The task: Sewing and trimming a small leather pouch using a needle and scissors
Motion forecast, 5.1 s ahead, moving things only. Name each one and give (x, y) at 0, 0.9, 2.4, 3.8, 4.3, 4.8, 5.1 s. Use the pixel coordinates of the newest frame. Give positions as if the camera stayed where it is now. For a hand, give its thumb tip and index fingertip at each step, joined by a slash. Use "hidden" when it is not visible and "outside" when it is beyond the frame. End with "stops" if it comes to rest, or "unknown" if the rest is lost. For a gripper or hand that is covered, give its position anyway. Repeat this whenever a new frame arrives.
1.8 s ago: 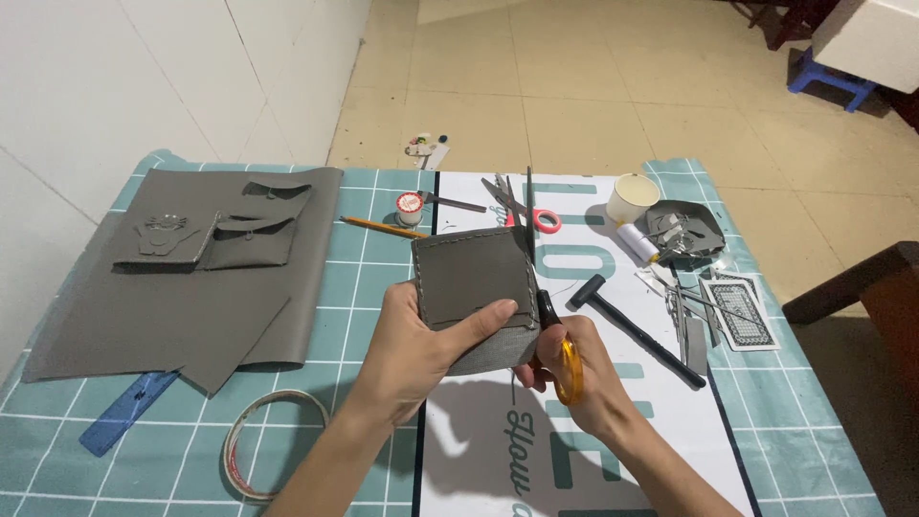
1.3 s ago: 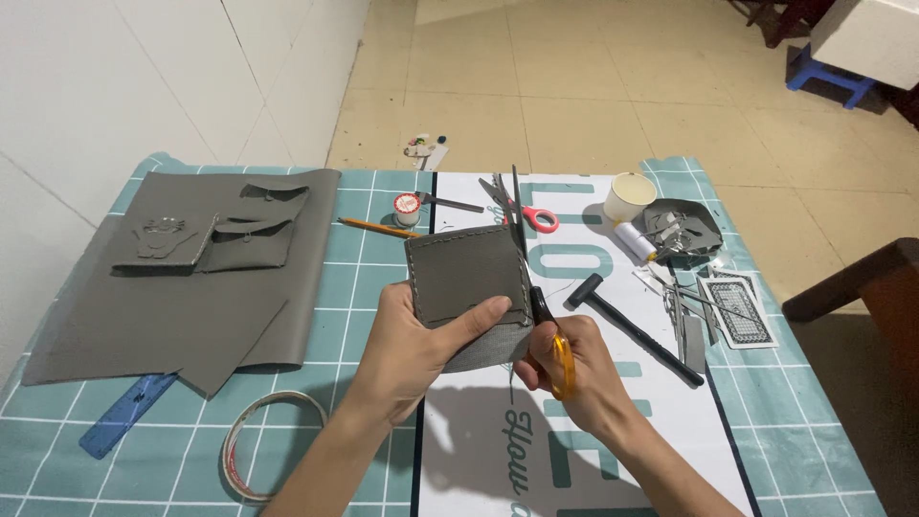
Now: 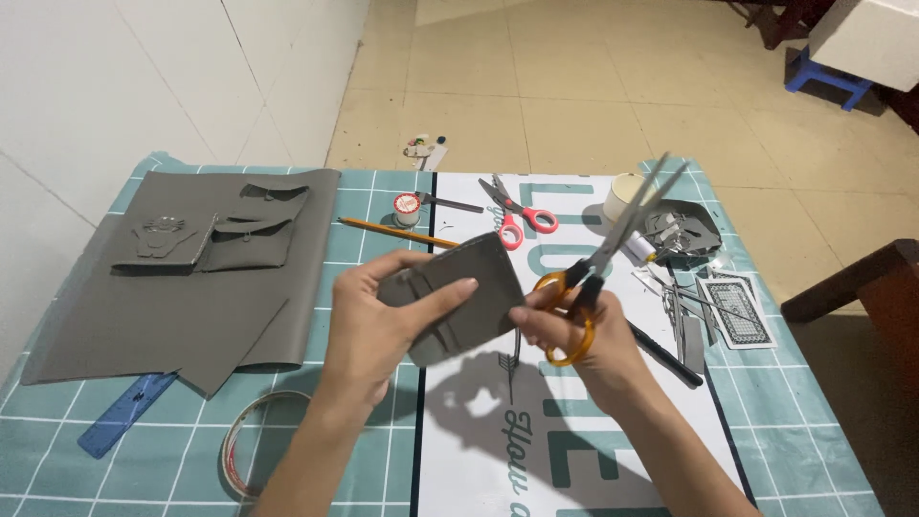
small grey stitched leather pouch: (454, 297) (451, 347) (454, 345) (466, 344) (476, 246) (506, 271) (503, 275)
orange-handled scissors: (597, 263) (553, 313) (555, 304) (630, 267) (599, 273) (651, 262) (649, 261)
left hand: (480, 291)/(455, 271) (470, 318)/(471, 271) (458, 323)/(481, 296) (493, 329)/(497, 308) (457, 271)/(444, 250) (476, 272)/(484, 270) (475, 273)/(486, 261)
right hand: (511, 319)/(523, 313) (572, 373)/(561, 380) (558, 349)/(573, 252) (538, 320)/(542, 311) (517, 303)/(512, 302) (556, 276)/(544, 259) (550, 277)/(536, 260)

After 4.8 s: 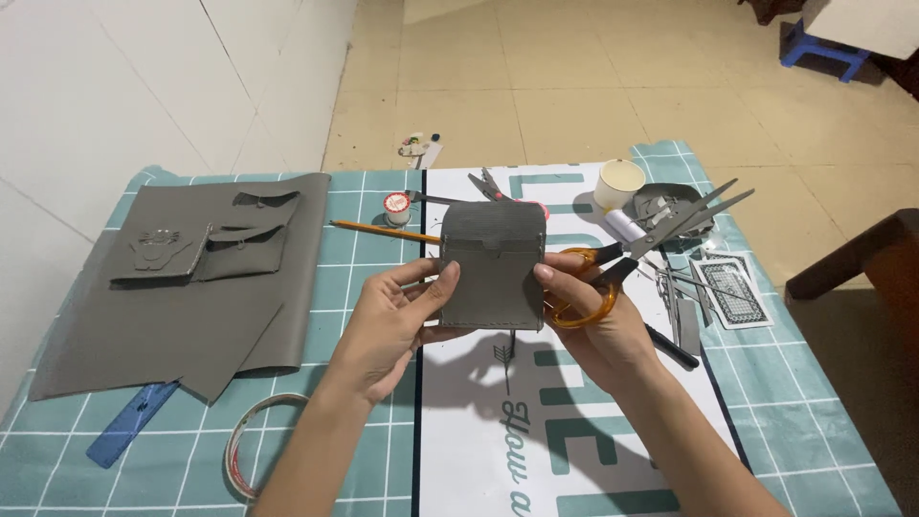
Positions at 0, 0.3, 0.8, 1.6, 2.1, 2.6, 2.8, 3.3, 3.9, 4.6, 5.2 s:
small grey stitched leather pouch: (492, 266) (489, 270) (484, 269) (466, 259) (466, 260) (466, 261) (463, 258) (428, 244) (492, 277) (512, 320) (502, 314)
orange-handled scissors: (636, 248) (634, 248) (600, 237) (551, 266) (549, 233) (608, 207) (606, 212) (584, 263) (577, 264) stops
left hand: (461, 268)/(471, 266) (460, 269)/(472, 257) (462, 278)/(468, 258) (435, 255)/(442, 238) (450, 265)/(448, 237) (458, 275)/(447, 241) (459, 272)/(444, 242) (421, 256)/(408, 234) (471, 272)/(475, 261) (470, 290)/(495, 281) (491, 291)/(492, 281)
right hand: (542, 268)/(531, 252) (536, 269)/(523, 253) (572, 249)/(526, 274) (580, 314)/(583, 265) (564, 287)/(582, 249) (579, 256)/(586, 243) (586, 252)/(595, 248) (611, 292)/(616, 280) (563, 264)/(551, 219) (551, 303)/(524, 285) (532, 293)/(527, 254)

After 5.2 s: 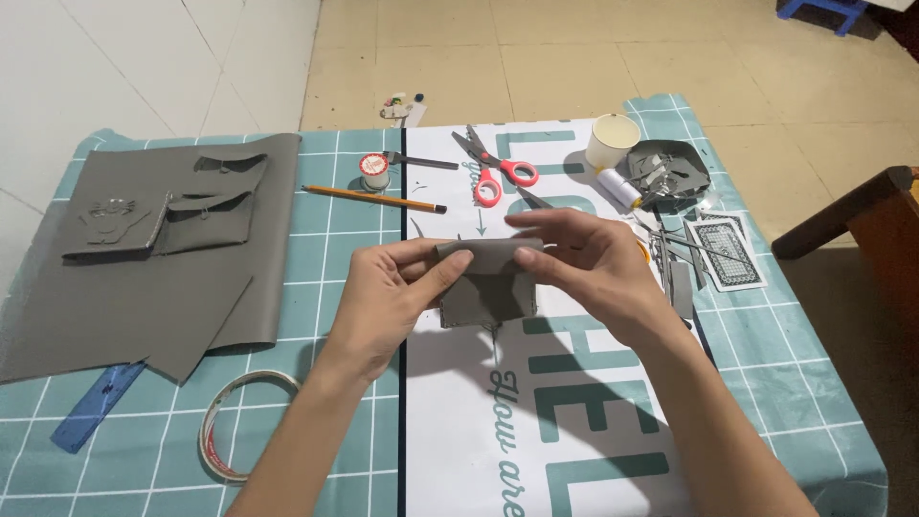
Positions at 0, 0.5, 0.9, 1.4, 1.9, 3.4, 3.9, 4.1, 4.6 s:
small grey stitched leather pouch: (487, 283) (481, 281) (474, 278) (470, 273) (416, 215) (489, 253) (467, 257) (470, 258) (474, 270)
left hand: (474, 259)/(475, 248) (486, 262)/(477, 253) (477, 259)/(469, 249) (468, 267)/(459, 260) (404, 213)/(392, 202) (496, 282)/(491, 248) (466, 274)/(472, 263) (473, 280)/(472, 263) (473, 284)/(468, 264)
right hand: (519, 260)/(513, 218) (507, 259)/(506, 227) (501, 260)/(502, 216) (502, 247)/(507, 212) (492, 253)/(492, 227) (506, 268)/(505, 194) (489, 264)/(484, 259) (488, 262)/(487, 255) (498, 274)/(487, 256)

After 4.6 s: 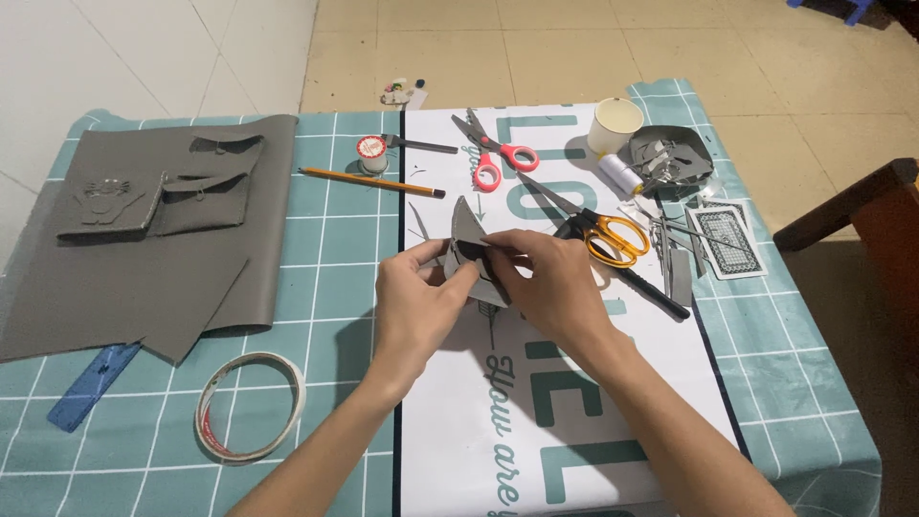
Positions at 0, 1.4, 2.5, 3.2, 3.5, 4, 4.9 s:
small grey stitched leather pouch: (472, 254) (470, 237) (453, 258) (394, 246) (414, 247) (442, 259) (385, 258)
left hand: (471, 269)/(466, 248) (473, 254)/(476, 248) (411, 204)/(455, 198) (309, 197)/(388, 154) (361, 203)/(416, 162) (390, 215)/(445, 174) (292, 197)/(364, 174)
right hand: (497, 259)/(486, 241) (489, 252)/(478, 224) (479, 258)/(481, 232) (400, 353)/(420, 274) (403, 391)/(431, 289) (441, 363)/(471, 294) (404, 347)/(405, 281)

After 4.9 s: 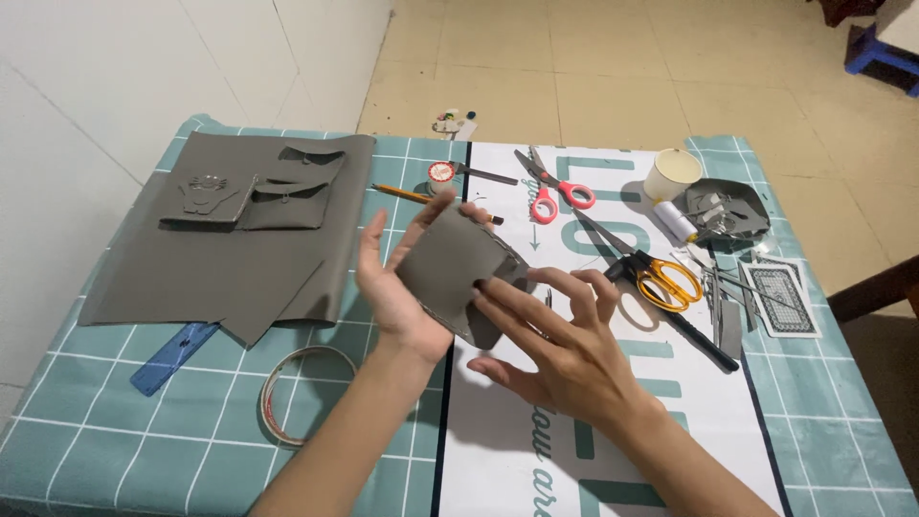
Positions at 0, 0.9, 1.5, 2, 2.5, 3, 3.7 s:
small grey stitched leather pouch: (459, 273) (505, 262) (506, 268) (543, 239) (554, 248) (577, 246) (555, 254)
left hand: (384, 209)/(450, 196) (491, 225)/(494, 205) (480, 218)/(490, 211) (497, 225)/(507, 234) (535, 233)/(537, 228) (546, 282)/(543, 275) (531, 278)/(531, 255)
right hand: (466, 357)/(476, 295) (508, 304)/(512, 293) (498, 323)/(504, 299) (558, 291)/(557, 237) (549, 290)/(554, 249) (571, 265)/(586, 251) (557, 273)/(562, 261)

